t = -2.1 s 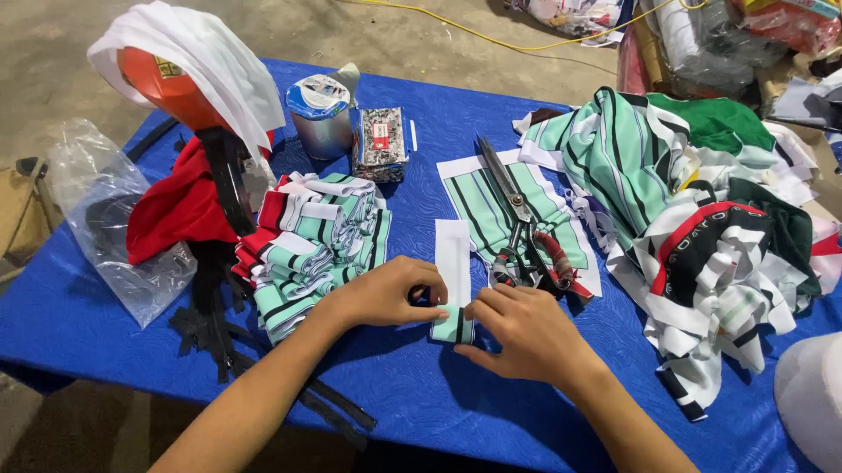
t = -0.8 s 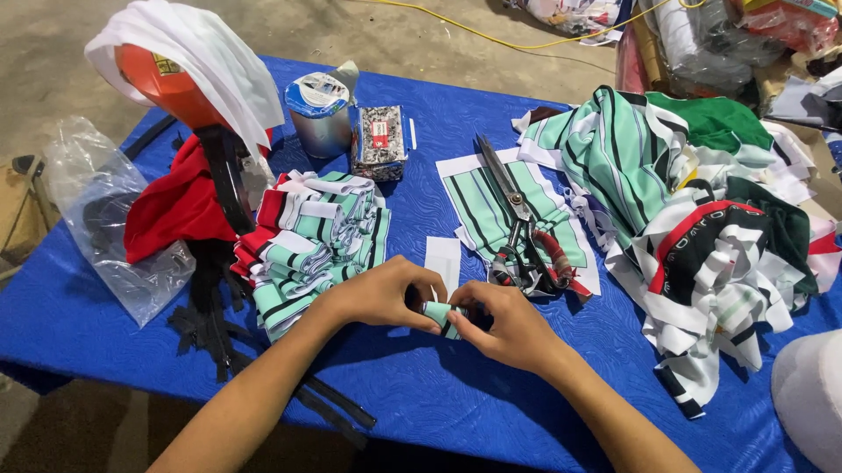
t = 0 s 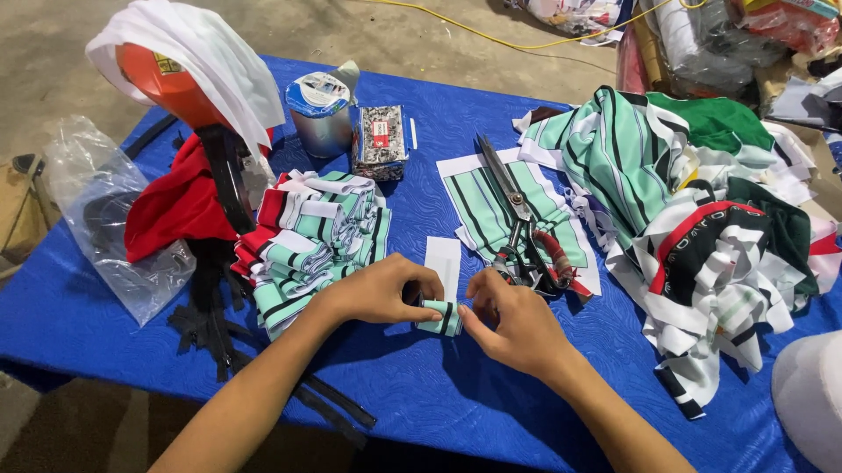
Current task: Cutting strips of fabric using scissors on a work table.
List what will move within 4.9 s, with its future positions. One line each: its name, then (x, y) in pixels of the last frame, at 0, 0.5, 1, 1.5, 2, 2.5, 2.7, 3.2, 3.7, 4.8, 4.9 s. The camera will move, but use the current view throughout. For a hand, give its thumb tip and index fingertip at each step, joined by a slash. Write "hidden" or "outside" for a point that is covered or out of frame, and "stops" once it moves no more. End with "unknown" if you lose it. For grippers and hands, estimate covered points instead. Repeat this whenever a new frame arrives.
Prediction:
left hand: (440, 318)/(440, 302) (439, 317)/(441, 305) (439, 310)/(446, 295) (439, 304)/(435, 297) (440, 299)/(441, 297) (440, 308)/(441, 302) (442, 298)/(439, 299) (447, 282)/(428, 306) (446, 305)/(438, 309) stops
right hand: (461, 312)/(468, 299) (457, 322)/(457, 303) (448, 335)/(451, 293) (447, 323)/(449, 312) (445, 316)/(450, 310) (451, 329)/(455, 319) (452, 315)/(456, 307) (456, 307)/(456, 305) (455, 315)/(452, 312) (454, 331)/(458, 314) (455, 334)/(459, 316)

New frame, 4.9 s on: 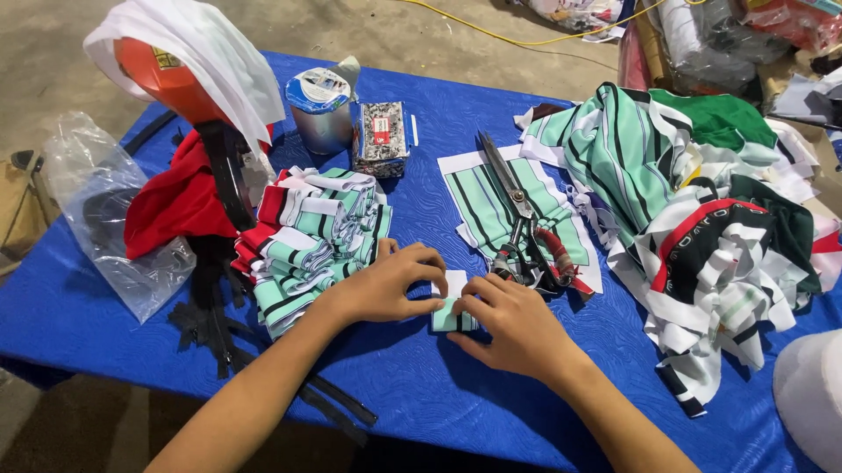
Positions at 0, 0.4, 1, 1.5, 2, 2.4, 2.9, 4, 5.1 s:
narrow mint striped fabric strip: (450, 309) (448, 297) (448, 282) (450, 274) (450, 278) (340, 226) (318, 228) hidden hidden
large scissors with cloth-wrapped handles: (524, 208) (524, 208) (524, 208) (524, 208) (524, 208) (524, 208) (524, 208) (520, 205) (566, 192)
left hand: (443, 305)/(440, 298) (438, 307)/(440, 294) (441, 289)/(438, 282) (445, 279)/(445, 261) (441, 286)/(450, 268) (323, 242)/(341, 226) (321, 277)/(324, 228) (499, 235)/(502, 215) (509, 268)/(509, 231)
right hand: (455, 332)/(459, 314) (452, 313)/(458, 303) (461, 293)/(462, 271) (461, 292)/(465, 258) (457, 295)/(460, 257) (464, 283)/(468, 268) (470, 278)/(472, 269) (508, 259)/(538, 255) (568, 227)/(559, 229)

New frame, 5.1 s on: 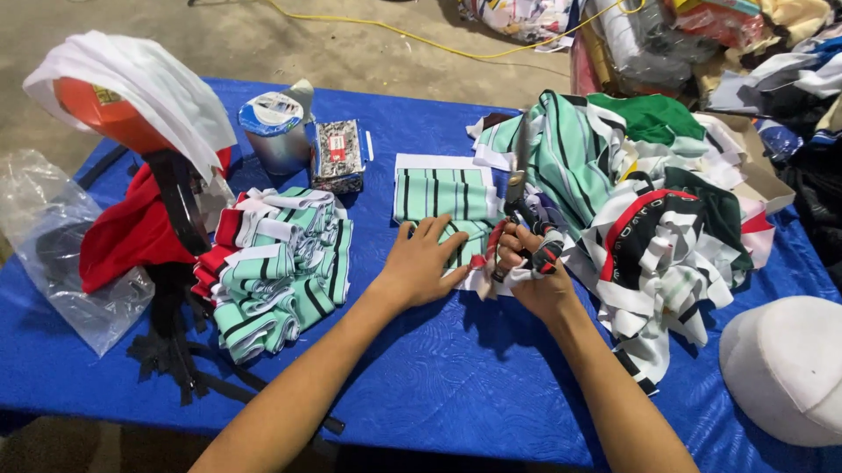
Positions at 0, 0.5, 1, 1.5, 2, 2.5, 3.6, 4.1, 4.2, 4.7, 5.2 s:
large scissors with cloth-wrapped handles: (514, 194) (513, 217) (516, 239) (500, 246) (498, 247) (501, 251) (502, 245) (518, 271) (513, 280) (506, 304) (484, 302)
wide mint striped fabric panel: (454, 217) (456, 223) (465, 233) (459, 235) (461, 232) (470, 231) (462, 217) (473, 197) (476, 182) (469, 177) (457, 189)
left hand: (467, 270)/(466, 235) (465, 229)/(450, 192) (474, 244)/(464, 216) (462, 247)/(449, 205) (478, 273)/(467, 232) (465, 231)/(448, 204) (445, 269)/(436, 263) (453, 191)/(451, 166) (468, 159)/(458, 139) (467, 191)/(444, 153) (449, 232)/(426, 190)
right hand: (519, 227)/(511, 230) (494, 235)/(507, 247) (531, 261)/(508, 278) (517, 262)/(493, 282) (526, 268)/(492, 288) (533, 267)/(497, 291) (546, 247)/(510, 281) (583, 273)/(525, 339) (581, 285)/(520, 352) (560, 305)/(506, 364) (521, 318)/(504, 372)

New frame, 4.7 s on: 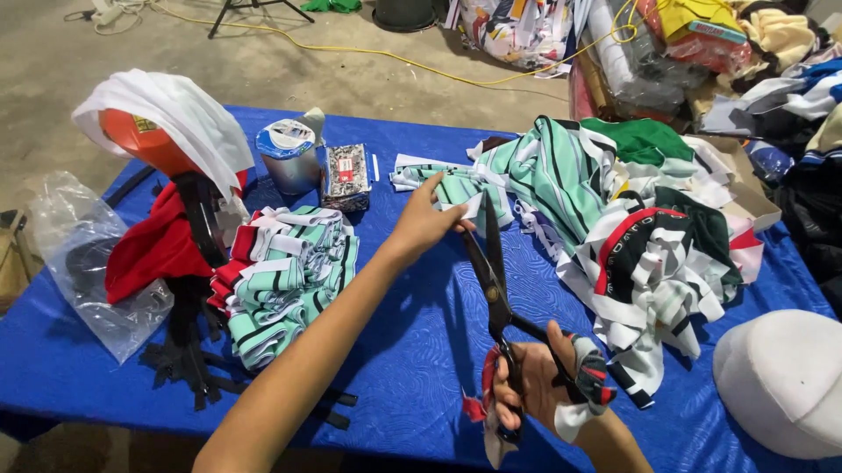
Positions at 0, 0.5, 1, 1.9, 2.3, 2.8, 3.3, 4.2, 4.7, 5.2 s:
large scissors with cloth-wrapped handles: (499, 310) (480, 310) (479, 316) (473, 316) (474, 318) (482, 320) (481, 319) (477, 316) stops
wide mint striped fabric panel: (467, 194) (457, 205) (450, 209) stops
left hand: (465, 207)/(444, 173) (448, 245)/(427, 206) (432, 243)/(423, 216) (431, 252)/(420, 222) (437, 255)/(422, 221) (442, 259)/(429, 221) (439, 254)/(424, 223) (436, 257)/(417, 218) stops
right hand: (549, 312)/(499, 367) (515, 326)/(499, 378) (498, 346)/(512, 386) (483, 351)/(506, 393) (492, 351)/(507, 394) (507, 344)/(515, 388) (500, 346)/(503, 383) (492, 345)/(512, 388) (491, 343)/(518, 381) (490, 350)/(524, 383)

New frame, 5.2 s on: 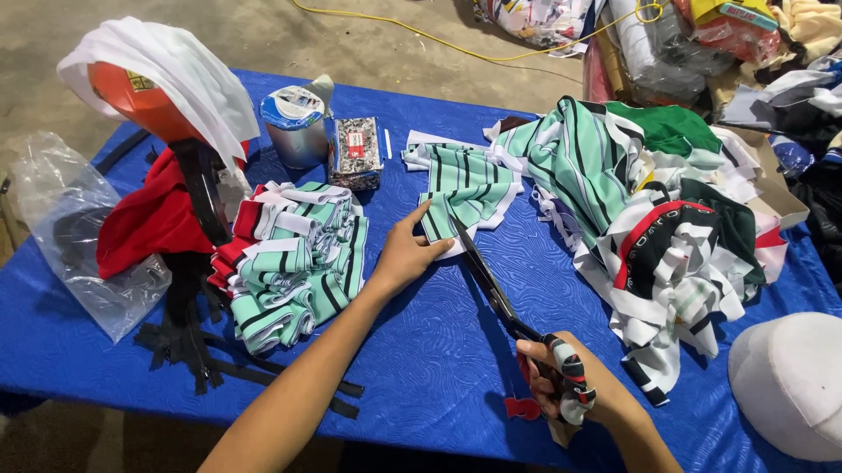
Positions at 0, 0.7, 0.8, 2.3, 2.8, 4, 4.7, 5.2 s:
large scissors with cloth-wrapped handles: (500, 304) (502, 303) (501, 303) (498, 304) (496, 300) (540, 283) (529, 307) (520, 327)
left hand: (452, 245)/(430, 198) (453, 245)/(430, 198) (451, 245)/(428, 198) (453, 248)/(429, 198) (454, 249)/(431, 200) (477, 257)/(477, 237) (455, 245)/(453, 245) (461, 281)/(462, 261)
right hand: (511, 343)/(546, 379) (513, 340)/(547, 379) (510, 342)/(547, 381) (509, 335)/(540, 375) (506, 328)/(534, 373) (591, 317)/(577, 360) unknown

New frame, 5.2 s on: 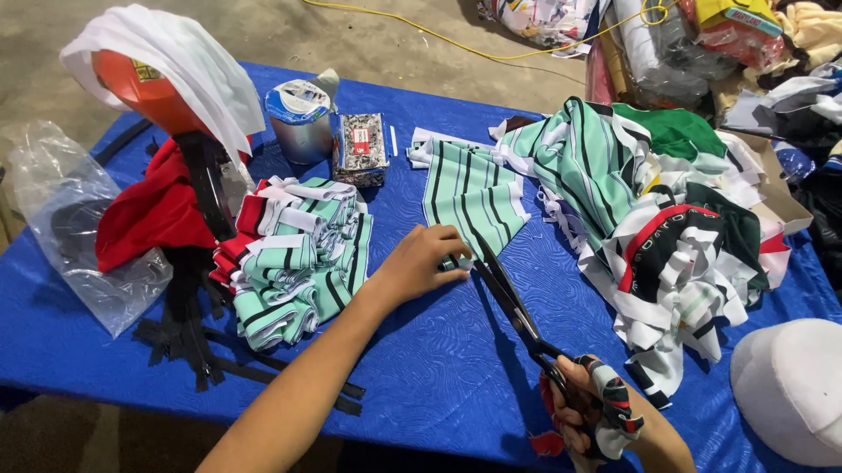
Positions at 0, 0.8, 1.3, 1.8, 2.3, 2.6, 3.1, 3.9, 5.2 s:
large scissors with cloth-wrapped handles: (525, 330) (516, 320) (513, 320) (510, 317) (511, 315) (509, 315) (507, 310) (506, 309) (500, 293)
left hand: (466, 282)/(468, 262) (470, 271)/(476, 268) (471, 271)/(476, 268) (472, 271)/(475, 269) (472, 273)/(475, 270) (471, 271)/(474, 269) (472, 274)/(477, 272) (471, 275)/(475, 273) (473, 282)/(476, 281)
right hand: (548, 405)/(564, 454) (530, 349)/(551, 399) (528, 351)/(550, 399) (524, 352)/(554, 405) (523, 346)/(544, 392) (519, 348)/(545, 398) (516, 342)/(543, 391) (514, 342)/(546, 387) (509, 325)/(533, 371)

